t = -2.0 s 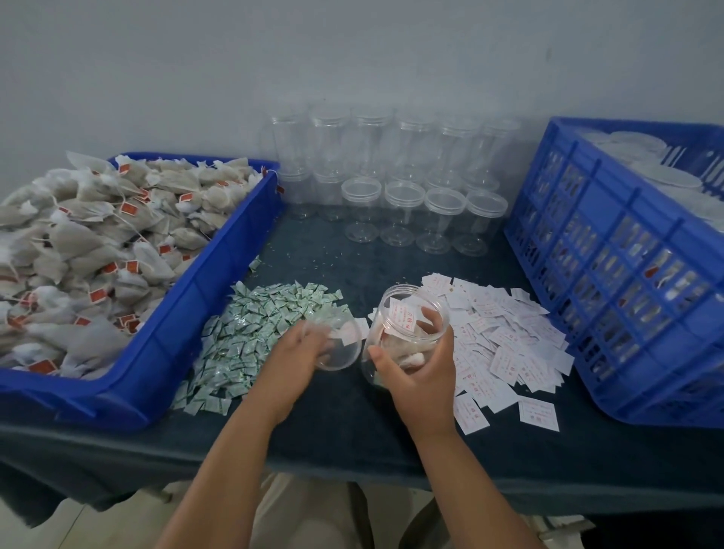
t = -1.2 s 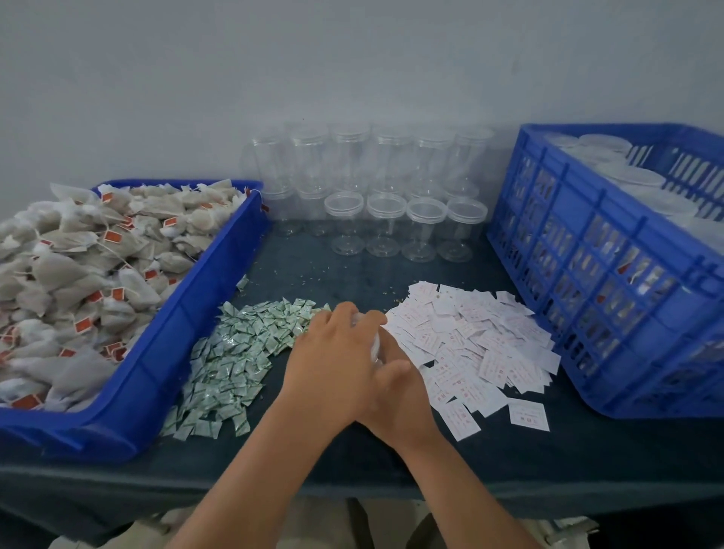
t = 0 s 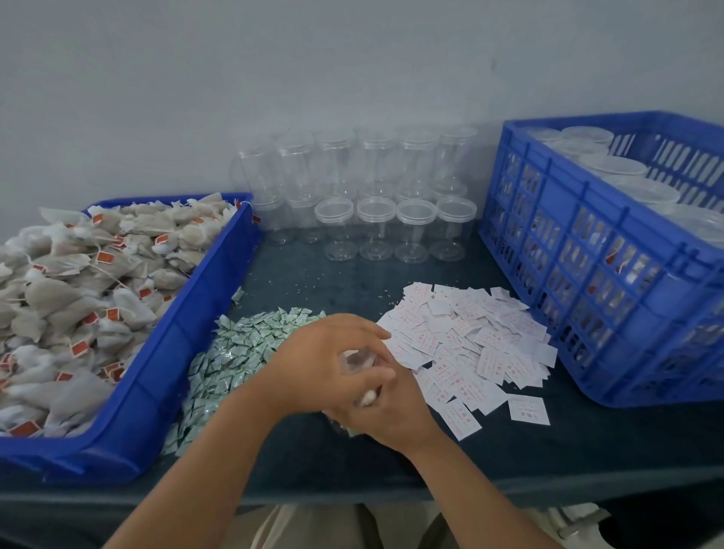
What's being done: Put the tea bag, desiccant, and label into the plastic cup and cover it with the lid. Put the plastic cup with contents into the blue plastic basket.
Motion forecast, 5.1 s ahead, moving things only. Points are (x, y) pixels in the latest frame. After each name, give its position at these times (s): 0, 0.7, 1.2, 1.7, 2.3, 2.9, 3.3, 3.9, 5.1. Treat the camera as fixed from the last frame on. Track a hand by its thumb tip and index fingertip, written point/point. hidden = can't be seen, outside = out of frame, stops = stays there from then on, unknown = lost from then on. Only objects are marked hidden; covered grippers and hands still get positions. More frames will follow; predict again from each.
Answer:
clear plastic cup: (355, 387) (354, 391) (353, 399) (354, 371) (362, 377) (368, 359) (532, 206) outside hidden
clear round plastic lid: (355, 358) (362, 352) (358, 348) (353, 350) (364, 344) (367, 336) (566, 175) outside hidden
left hand: (387, 371)/(391, 358) (397, 376)/(394, 345) (387, 369)/(387, 317) (379, 380)/(344, 317) (386, 367)/(375, 308) (340, 332)/(372, 323) (375, 348)/(390, 356) outside/(722, 240) outside/(721, 226)
right hand: (327, 397)/(344, 350) (328, 395)/(349, 350) (340, 395)/(346, 345) (336, 390)/(358, 332) (339, 383)/(363, 330) (348, 371)/(378, 311) (517, 215)/(580, 160) outside (623, 96)/(626, 109)

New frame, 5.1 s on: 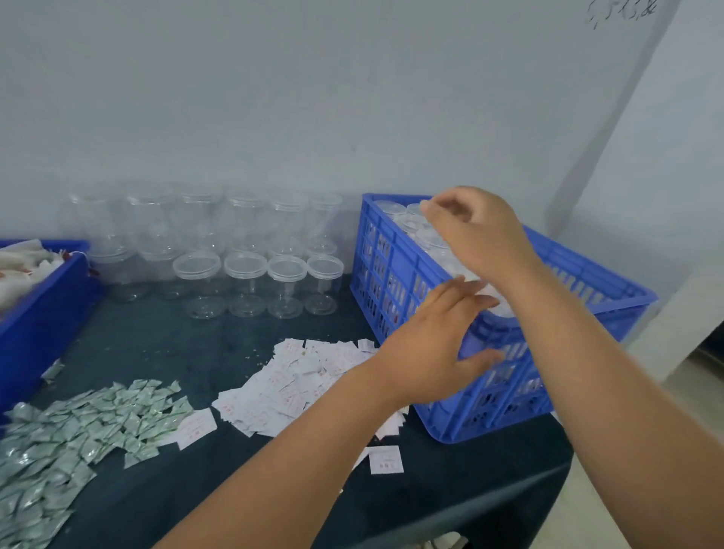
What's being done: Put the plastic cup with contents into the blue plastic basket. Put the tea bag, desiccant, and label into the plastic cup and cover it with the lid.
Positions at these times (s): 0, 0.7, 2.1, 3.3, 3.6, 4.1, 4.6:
clear plastic cup: (201, 290) (201, 290) (160, 331) (209, 445) (202, 476) (203, 446) (205, 446)
clear round plastic lid: (197, 265) (197, 265) (140, 291) (184, 437) (174, 468) (49, 430) (140, 505)
left hand: (496, 348)/(490, 299) (167, 446)/(160, 474) (152, 435)/(150, 466) (221, 433)/(206, 409) (195, 509)/(218, 407) (84, 410)/(70, 405) (126, 472)/(126, 447)
right hand: (422, 201)/(425, 211) (207, 405)/(236, 418) (122, 328)/(129, 282) (163, 477)/(186, 436) (147, 506)/(197, 426) (149, 499)/(210, 408) (148, 516)/(214, 414)

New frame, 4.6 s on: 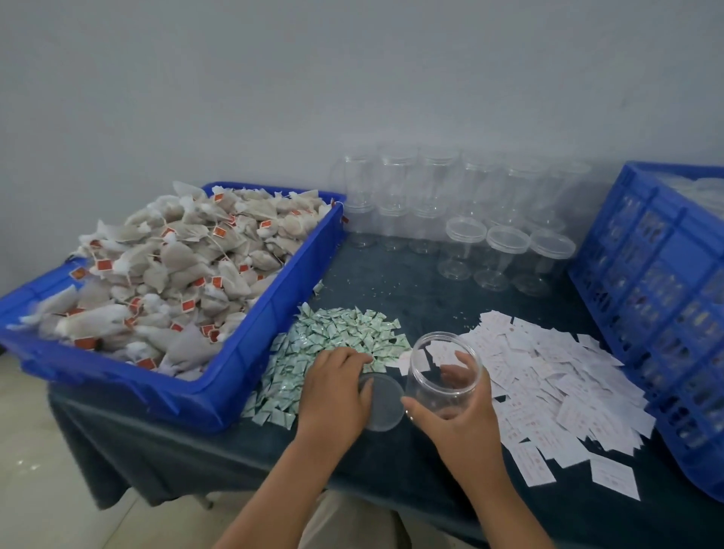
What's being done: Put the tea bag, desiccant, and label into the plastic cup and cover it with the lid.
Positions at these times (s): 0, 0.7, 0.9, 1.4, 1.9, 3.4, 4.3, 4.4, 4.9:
white tea bag with red tag: hidden hidden hidden hidden (217, 248) (420, 304) (432, 399) (435, 399) hidden
white tea bag with red tag: hidden hidden hidden hidden hidden (380, 401) (390, 391) (395, 362) (448, 394)
left hand: (370, 374)/(370, 355) (249, 290)/(249, 288) (254, 280)/(243, 296) (225, 207)/(221, 230) (225, 256)/(207, 257) (449, 309)/(433, 301) (386, 387)/(383, 367) (383, 357)/(385, 364) (419, 312)/(409, 313)
right hand: (399, 412)/(453, 352) (397, 414)/(444, 354) (396, 413)/(444, 353) (397, 409)/(446, 349) (394, 406)/(445, 351) (398, 397)/(453, 347) stops

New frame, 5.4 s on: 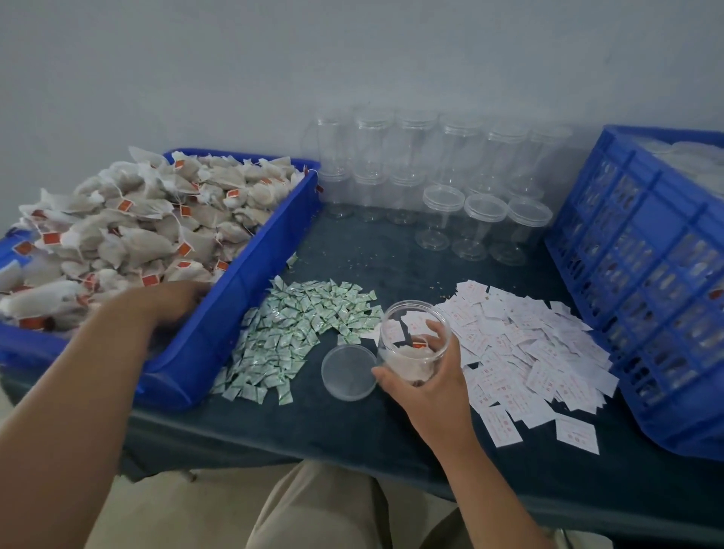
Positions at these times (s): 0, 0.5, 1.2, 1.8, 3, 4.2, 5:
white tea bag with red tag: hidden hidden (346, 234) (414, 346) (412, 345) (411, 347) (416, 344)
white paper label with red print: (388, 333) (388, 333) (388, 333) (388, 333) (388, 333) hidden (407, 292)
left hand: (207, 307)/(220, 308) (198, 280)/(195, 287) (363, 239)/(355, 216) (347, 261)/(358, 255) (374, 285)/(360, 288) (412, 334)/(408, 336) (402, 299)/(406, 307)

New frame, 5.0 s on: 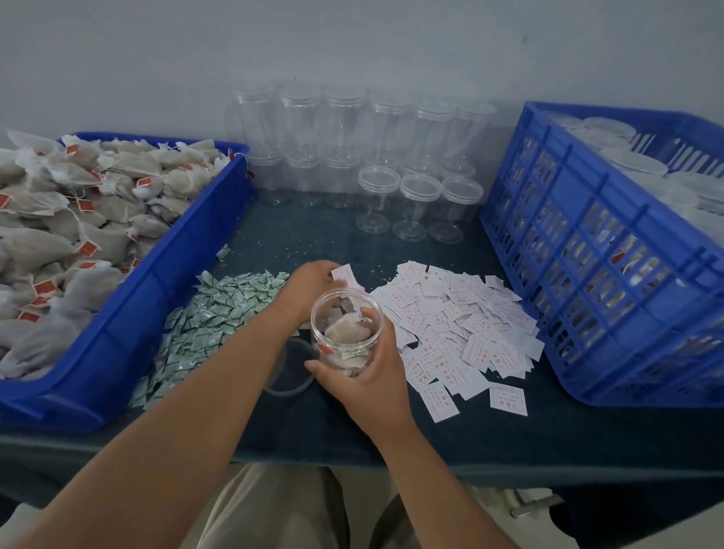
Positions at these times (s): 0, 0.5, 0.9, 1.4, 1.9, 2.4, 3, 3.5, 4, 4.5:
clear plastic cup: (346, 332) (345, 333) (344, 332) (344, 334) (335, 348) (343, 346) (353, 343) (352, 333) (341, 344) (524, 233)
clear round plastic lid: (288, 369) (288, 369) (288, 369) (285, 357) (324, 335) (344, 324) (363, 313) (347, 318) (337, 321) (548, 200)
white paper label with red print: (345, 277) (337, 300) (333, 326) (334, 327) hidden hidden (348, 318) (343, 326) (339, 335) (499, 222)
left hand: (339, 285)/(343, 293) (342, 284)/(336, 287) (309, 269)/(291, 270) (293, 345)/(274, 348) (373, 359)/(361, 300) (390, 347)/(345, 312) (336, 333)/(321, 256) (375, 330)/(356, 288) (326, 302)/(343, 298) (483, 175)/(515, 167)
right hand: (305, 364)/(358, 304) (303, 364)/(357, 302) (302, 366)/(356, 306) (302, 370)/(355, 308) (290, 378)/(317, 321) (319, 365)/(326, 336) (322, 359)/(356, 306) (311, 384)/(334, 334) (318, 367)/(349, 311) (485, 256)/(574, 164)

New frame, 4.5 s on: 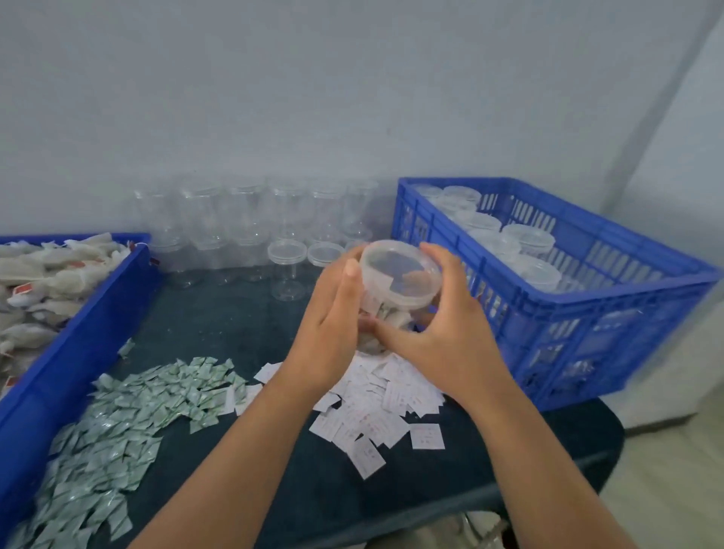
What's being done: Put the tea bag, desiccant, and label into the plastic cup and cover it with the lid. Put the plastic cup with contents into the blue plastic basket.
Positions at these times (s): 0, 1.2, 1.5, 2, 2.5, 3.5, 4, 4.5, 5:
clear plastic cup: (391, 299) (567, 276) (559, 268) hidden hidden hidden hidden hidden hidden
clear round plastic lid: (400, 273) (560, 253) (560, 252) hidden hidden hidden hidden hidden hidden
clear plastic cup: (288, 274) (288, 274) (288, 274) (288, 274) (288, 274) (264, 333) (273, 416) (290, 421) (287, 417)
clear round plastic lid: (286, 251) (286, 251) (286, 251) (286, 251) (286, 251) (256, 303) (271, 390) (277, 407) (272, 406)
left hand: (350, 260)/(379, 247) (552, 315)/(521, 278) (539, 316)/(523, 264) (283, 378)/(275, 403) (244, 399)/(228, 426) (240, 400)/(231, 420) (223, 388)/(229, 379) (307, 413)/(303, 384) (290, 434)/(275, 374)
right hand: (364, 323)/(416, 243) (543, 283)/(555, 249) (535, 192)/(539, 182) (336, 354)/(339, 368) (265, 300)/(273, 268) (249, 335)/(241, 280) (236, 451)/(274, 374) (234, 438)/(262, 398) (239, 450)/(271, 390)

